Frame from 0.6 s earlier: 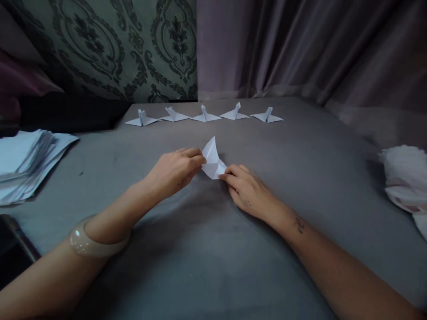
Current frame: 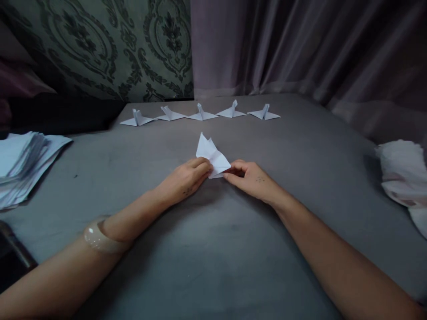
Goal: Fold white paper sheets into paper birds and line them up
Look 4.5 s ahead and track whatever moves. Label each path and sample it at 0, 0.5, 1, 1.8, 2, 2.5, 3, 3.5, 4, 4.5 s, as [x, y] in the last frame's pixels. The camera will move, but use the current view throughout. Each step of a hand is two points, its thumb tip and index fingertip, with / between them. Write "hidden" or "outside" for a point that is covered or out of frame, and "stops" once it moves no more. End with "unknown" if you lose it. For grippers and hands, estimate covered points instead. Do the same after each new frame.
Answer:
partly folded white paper bird: [212, 158] [212, 159] [212, 158] [213, 158] [213, 157] [207, 149] [207, 160] [206, 161] [210, 159] [209, 160]
left hand: [210, 174]/[214, 173] [211, 178]/[216, 177] [211, 179]/[219, 179] [208, 180]/[232, 176] [212, 181]/[232, 177] [202, 165]/[213, 150] [205, 174]/[209, 177] [212, 181]/[206, 186] [214, 173]/[209, 166] [201, 173]/[200, 171]
right hand: [225, 176]/[220, 175] [235, 171]/[230, 173] [239, 169]/[236, 173] [238, 160]/[234, 156] [236, 161]/[232, 158] [232, 164]/[224, 164] [233, 168]/[228, 171] [232, 175]/[230, 178] [234, 172]/[230, 173] [232, 178]/[221, 180]

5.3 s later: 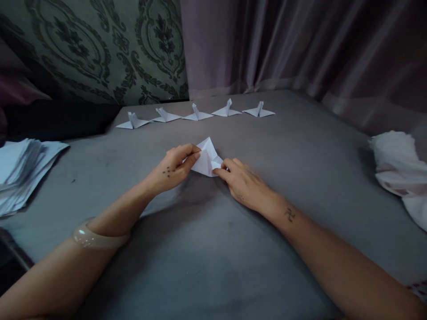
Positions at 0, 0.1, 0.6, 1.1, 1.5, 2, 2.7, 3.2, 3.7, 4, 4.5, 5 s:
partly folded white paper bird: [207, 159] [207, 159] [206, 159] [206, 159] [212, 159] [212, 158] [213, 158] [212, 160] [206, 150] [201, 155] [204, 160] [211, 157]
left hand: [200, 154]/[202, 160] [201, 156]/[204, 160] [208, 166]/[204, 152] [204, 174]/[201, 161] [209, 176]/[215, 162] [220, 189]/[223, 173] [202, 167]/[214, 156] [197, 167]/[208, 159] [186, 148]/[194, 146] [190, 150]/[197, 152] [193, 153]/[199, 155] [199, 158]/[190, 141]
right hand: [229, 177]/[214, 176] [229, 177]/[213, 175] [229, 177]/[212, 173] [229, 177]/[214, 176] [233, 174]/[223, 178] [235, 170]/[230, 169] [237, 169]/[229, 162] [225, 161]/[221, 150] [238, 146]/[232, 140] [215, 166]/[216, 154] [211, 168]/[211, 159] [223, 158]/[227, 148]

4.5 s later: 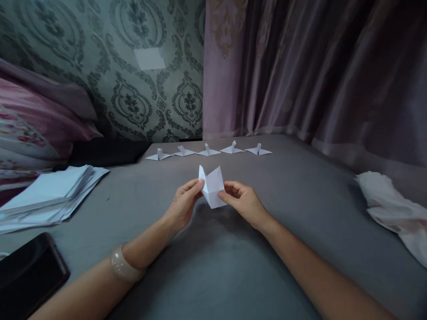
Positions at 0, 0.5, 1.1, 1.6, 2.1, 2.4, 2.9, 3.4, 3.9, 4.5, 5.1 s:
partly folded white paper bird: [213, 187] [218, 185] [217, 187] [216, 191] [217, 195] [214, 196] [213, 199] [216, 200] [219, 203] [214, 206] [213, 205]
left hand: [205, 181]/[209, 183] [210, 185]/[203, 172] [207, 188]/[206, 187] [210, 192]/[211, 190] [211, 196]/[212, 194] [213, 194]/[209, 193] [217, 194]/[212, 191] [217, 194]/[214, 198] [214, 193]/[213, 192] [211, 203]/[215, 200] [207, 214]/[216, 203]
right hand: [219, 193]/[218, 186] [227, 186]/[231, 178] [230, 187]/[227, 183] [223, 192]/[220, 186] [223, 193]/[221, 190] [221, 192]/[219, 190] [219, 193]/[216, 193] [219, 194]/[219, 190] [222, 193]/[220, 189] [220, 202]/[214, 202] [222, 212]/[213, 217]

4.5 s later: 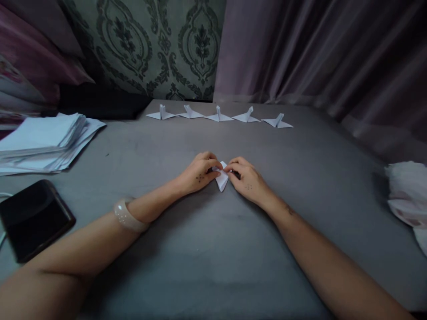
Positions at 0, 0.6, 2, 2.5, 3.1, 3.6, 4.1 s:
left hand: [220, 173]/[224, 171] [214, 184]/[225, 174] [216, 166]/[214, 171] [217, 166]/[213, 170] stops
right hand: [229, 173]/[223, 173] [232, 184]/[220, 187] [230, 168]/[231, 172] [230, 167]/[232, 173] [225, 168]/[231, 171] [235, 168]/[235, 168] [224, 167]/[230, 170]

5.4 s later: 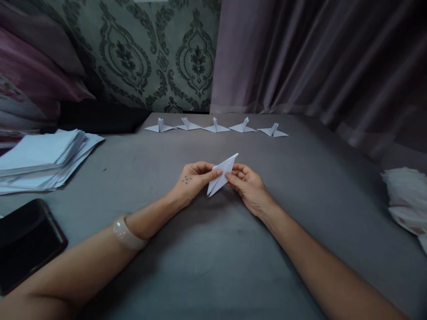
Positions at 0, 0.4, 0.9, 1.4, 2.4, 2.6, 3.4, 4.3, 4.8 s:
partly folded white paper bird: [222, 174] [229, 169] [218, 167] [222, 181] [221, 189] stops
left hand: [224, 172]/[220, 173] [228, 178]/[222, 173] [218, 170]/[217, 169] [217, 181]/[218, 182] [216, 191]/[215, 188] [215, 196]/[215, 188] [214, 182]/[213, 186] stops
right hand: [226, 174]/[230, 168] [229, 172]/[230, 169] [231, 172]/[233, 161] [233, 176]/[224, 176] [233, 191]/[225, 188] [230, 193]/[225, 188] [228, 182]/[228, 186] stops

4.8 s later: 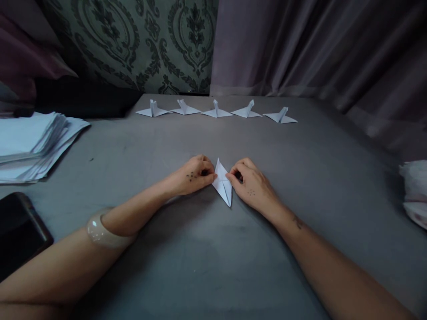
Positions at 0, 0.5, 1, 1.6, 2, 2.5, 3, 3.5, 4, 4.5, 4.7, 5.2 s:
partly folded white paper bird: [223, 182] [224, 182] [223, 183] [223, 182] [224, 157] [229, 161] [234, 174] [232, 171] [228, 173] [225, 169] [227, 172] [226, 179]
left hand: [216, 176]/[211, 181] [216, 178]/[216, 179] [208, 198]/[211, 198] [219, 180]/[212, 179] [216, 169]/[217, 168] [226, 178]/[222, 173] [226, 172]/[220, 159] [222, 166]/[219, 160] [229, 176]/[223, 172] [228, 171]/[221, 163] [229, 173]/[226, 168] [231, 176]/[226, 172]
right hand: [229, 174]/[231, 177] [231, 175]/[230, 175] [231, 188]/[222, 186] [241, 184]/[232, 180] [243, 174]/[243, 161] [235, 169]/[236, 169] [241, 169]/[233, 167] [243, 168]/[233, 164] [232, 172]/[229, 170] [226, 177]/[226, 166] [225, 175]/[226, 168] [228, 177]/[227, 174]

